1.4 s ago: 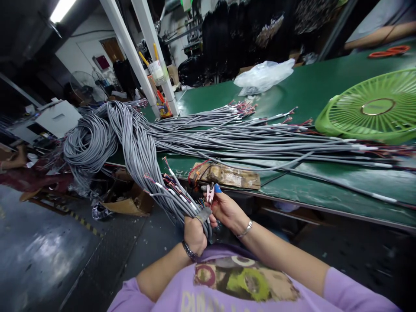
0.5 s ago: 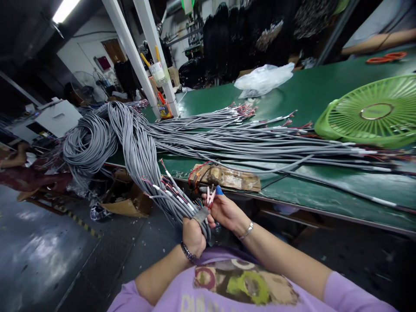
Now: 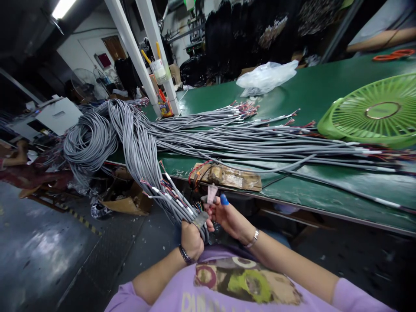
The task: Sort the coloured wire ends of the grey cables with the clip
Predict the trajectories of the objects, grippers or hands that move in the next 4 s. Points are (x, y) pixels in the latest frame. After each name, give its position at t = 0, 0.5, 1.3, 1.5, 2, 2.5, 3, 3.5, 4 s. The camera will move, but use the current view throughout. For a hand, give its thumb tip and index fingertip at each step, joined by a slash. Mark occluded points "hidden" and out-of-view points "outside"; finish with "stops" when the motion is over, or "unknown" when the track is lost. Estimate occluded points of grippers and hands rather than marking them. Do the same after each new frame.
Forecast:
left hand: (204, 210)/(208, 219) (207, 217)/(211, 228) (207, 211)/(211, 221) (205, 212)/(209, 221) (204, 209)/(208, 220) (206, 208)/(211, 219) (201, 213)/(206, 221) (202, 205)/(206, 213) (202, 209)/(206, 217)
right hand: (218, 196)/(209, 205) (208, 213)/(212, 218) (207, 208)/(207, 212) (206, 207)/(209, 214) (213, 194)/(210, 201) (214, 185)/(206, 190) (215, 188)/(209, 194) (212, 186)/(209, 190) (218, 187)/(210, 191)

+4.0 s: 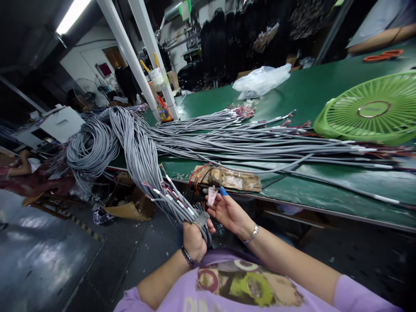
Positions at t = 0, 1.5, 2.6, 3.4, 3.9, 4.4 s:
bundle of grey cables: (161, 194) (158, 206) (160, 201) (162, 197) (162, 192) (160, 189)
left hand: (204, 211)/(207, 220) (204, 230)/(206, 233) (213, 227)/(214, 222) (223, 229)/(218, 235) (214, 215)/(214, 222) (211, 218)/(208, 229)
right hand: (218, 189)/(211, 194) (215, 232)/(214, 229) (213, 236)/(215, 234) (215, 223)/(220, 226) (217, 214)/(220, 217) (223, 203)/(221, 213)

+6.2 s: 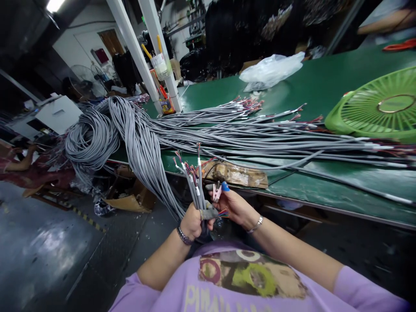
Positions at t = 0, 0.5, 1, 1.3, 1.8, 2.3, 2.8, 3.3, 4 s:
left hand: (218, 210)/(212, 212) (219, 214)/(212, 218) (217, 214)/(212, 220) (208, 209)/(209, 215) (210, 205)/(211, 211) (212, 208)/(213, 210) (210, 210)/(211, 217) (218, 217)/(214, 224) (216, 207)/(216, 215)
right hand: (220, 183)/(212, 190) (223, 183)/(214, 191) (219, 201)/(216, 204) (220, 188)/(216, 195) (219, 188)/(217, 197) (221, 181)/(215, 189) (225, 193)/(219, 200) (217, 202)/(222, 206) (223, 184)/(214, 193)

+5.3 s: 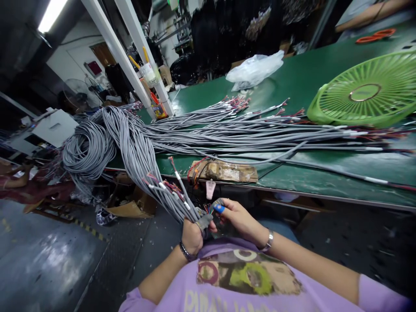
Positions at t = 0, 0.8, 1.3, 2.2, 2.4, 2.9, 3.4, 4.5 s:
left hand: (210, 212)/(213, 223) (214, 213)/(215, 221) (204, 207)/(206, 216) stops
right hand: (214, 206)/(217, 212) (211, 209)/(214, 212) (210, 211)/(214, 214) (220, 187)/(215, 196) (215, 184)/(209, 193) (212, 183)/(209, 188) stops

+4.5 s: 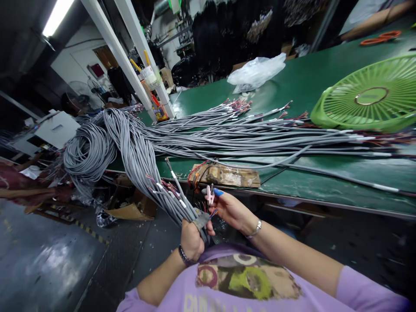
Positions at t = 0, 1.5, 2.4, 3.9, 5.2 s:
left hand: (206, 215)/(207, 220) (214, 218)/(216, 226) (212, 216)/(213, 222) (211, 216)/(212, 225) (210, 208)/(211, 214)
right hand: (213, 190)/(210, 194) (213, 216)/(213, 219) (205, 214)/(212, 216) (208, 212)/(211, 216) (214, 187)/(209, 193)

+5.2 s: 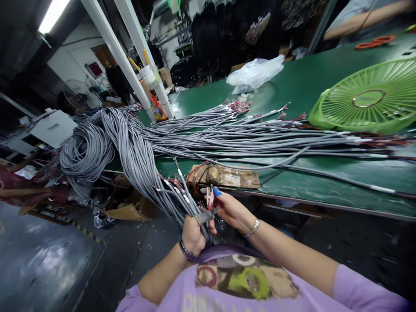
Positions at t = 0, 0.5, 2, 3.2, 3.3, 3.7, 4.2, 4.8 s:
left hand: (210, 209)/(210, 216) (209, 218)/(210, 223) (212, 212)/(213, 219) (207, 216)/(210, 225) (207, 216)/(209, 225) (206, 212)/(207, 221) (210, 209)/(213, 221) (211, 221)/(214, 230)
right hand: (213, 188)/(208, 194) (215, 189)/(211, 198) (213, 190)/(210, 197) (207, 213)/(211, 218) (208, 213)/(211, 218) (213, 189)/(208, 197) (212, 190)/(206, 196) (212, 219)/(213, 223)

